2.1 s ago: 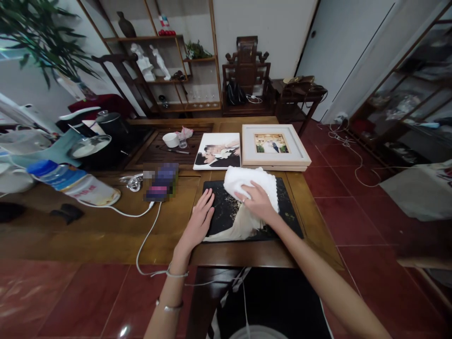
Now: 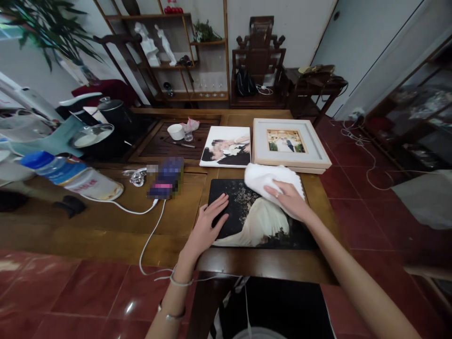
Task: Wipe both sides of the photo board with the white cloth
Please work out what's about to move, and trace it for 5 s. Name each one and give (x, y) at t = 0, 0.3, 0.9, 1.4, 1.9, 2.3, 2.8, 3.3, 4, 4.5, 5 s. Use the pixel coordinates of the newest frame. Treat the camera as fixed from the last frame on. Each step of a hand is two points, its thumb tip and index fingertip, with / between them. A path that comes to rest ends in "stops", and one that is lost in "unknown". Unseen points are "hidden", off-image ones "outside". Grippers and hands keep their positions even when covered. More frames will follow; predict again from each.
white cloth: (274, 184) (296, 203) (291, 191) (288, 238) (270, 197) (270, 216) (250, 209) (307, 203) (285, 226) (296, 187) (297, 214)
left hand: (227, 214)/(233, 200) (224, 213)/(225, 193) (225, 213)/(227, 194) (225, 213)/(227, 194) (224, 213)/(225, 194) (222, 211)/(226, 195) (216, 207)/(219, 191) (218, 209)/(224, 194) stops
right hand: (265, 186)/(263, 191) (288, 221)/(294, 231) (285, 194)/(288, 204) (286, 265)/(289, 276) (258, 216)/(257, 218) (264, 237)/(267, 245) (234, 228)/(234, 233) (297, 215)/(297, 222) (279, 246)/(282, 253) (284, 196)/(282, 200) (292, 229)/(298, 239)

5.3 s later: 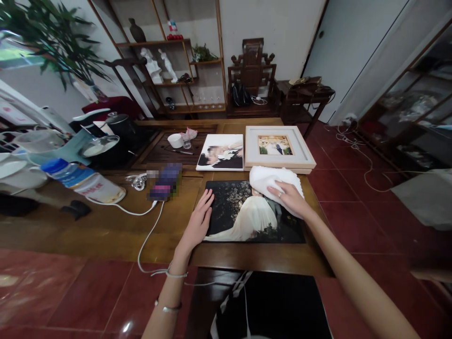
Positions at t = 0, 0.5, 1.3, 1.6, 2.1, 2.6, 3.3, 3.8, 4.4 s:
white cloth: (276, 185) (272, 217) (247, 217) (272, 225) (318, 242) (307, 230) (296, 217) (296, 220) (284, 201)
large wedding photo board with white back and stand: (253, 210) (253, 210) (248, 220) (259, 216) (275, 210) (250, 213) (247, 210) stops
left hand: (212, 207)/(217, 193) (213, 209)/(219, 194) (117, 216)/(161, 179) (219, 213)/(221, 200) (228, 216)/(228, 212) (208, 208)/(210, 207) (216, 208)/(207, 202) (221, 210)/(222, 196) (218, 207)/(221, 193)
right hand: (269, 188)/(268, 193) (261, 230)/(270, 241) (237, 255)/(237, 268) unknown

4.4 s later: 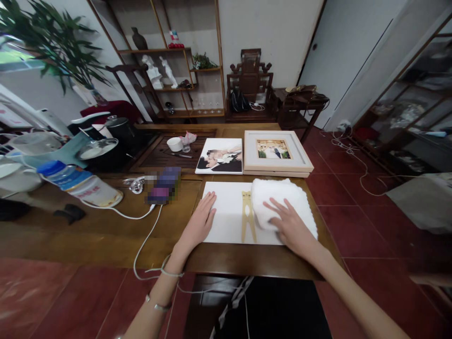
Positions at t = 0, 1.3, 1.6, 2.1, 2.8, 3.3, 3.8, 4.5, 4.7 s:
white cloth: (282, 204) (275, 203) (276, 209) (270, 195) (256, 212) (255, 227) (247, 189) (243, 204) (242, 194)
right hand: (284, 222)/(267, 220) (273, 224)/(268, 224) (271, 231)/(262, 231) (260, 208)/(256, 210) (255, 236)/(246, 235) (244, 252)/(233, 248) (234, 205)/(228, 200) (236, 225)/(229, 220) (228, 214)/(221, 209)

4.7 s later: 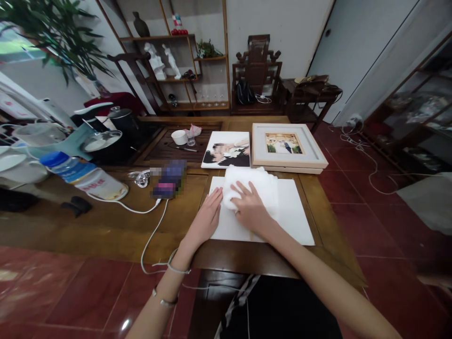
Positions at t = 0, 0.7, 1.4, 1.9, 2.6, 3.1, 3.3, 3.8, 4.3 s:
white cloth: (251, 190) (250, 190) (250, 186) (262, 182) (296, 220) (292, 209) (305, 243) (286, 190) (300, 230)
right hand: (237, 211)/(229, 205) (232, 207)/(227, 199) (235, 193)/(233, 194) (250, 185)/(251, 190) (303, 246)/(304, 255) (290, 229)/(288, 235) (313, 284)/(303, 288) (286, 208)/(271, 206) (306, 260)/(293, 267)

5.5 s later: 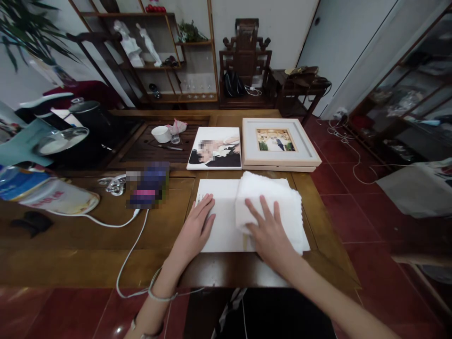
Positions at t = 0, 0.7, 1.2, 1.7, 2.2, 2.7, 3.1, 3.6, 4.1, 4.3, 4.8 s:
white cloth: (270, 209) (256, 194) (249, 205) (249, 245) (237, 200) (248, 195) (224, 184) (285, 196) (284, 198) (281, 192) (293, 221)
left hand: (213, 215)/(217, 200) (213, 216)/(218, 200) (213, 215)/(218, 200) (210, 215)/(217, 199) (201, 213)/(203, 191) (213, 216)/(217, 199) (212, 216)/(220, 203) stops
right hand: (255, 232)/(244, 228) (239, 214)/(230, 210) (236, 229)/(224, 225) (228, 276)/(227, 280) (221, 220)/(212, 220) (244, 220)/(230, 213) (216, 198)/(205, 195) (286, 218)/(271, 212) (287, 222)/(275, 222) (276, 213)/(268, 214) (301, 255)/(284, 256)

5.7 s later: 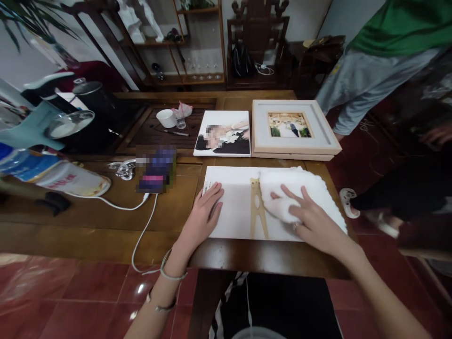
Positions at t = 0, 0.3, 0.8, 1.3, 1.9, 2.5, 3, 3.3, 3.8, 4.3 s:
white cloth: (301, 198) (294, 188) (301, 201) (303, 213) (293, 184) (301, 203) (303, 209) (304, 211) (279, 223) (264, 181)
right hand: (301, 223)/(290, 226) (290, 210)/(282, 213) (303, 226)/(294, 230) (303, 243)/(292, 247) (292, 203)/(282, 205) (298, 230)/(294, 234) (304, 239)/(296, 244) (308, 239)/(301, 246) (268, 253)/(257, 254) (256, 202)/(245, 199)

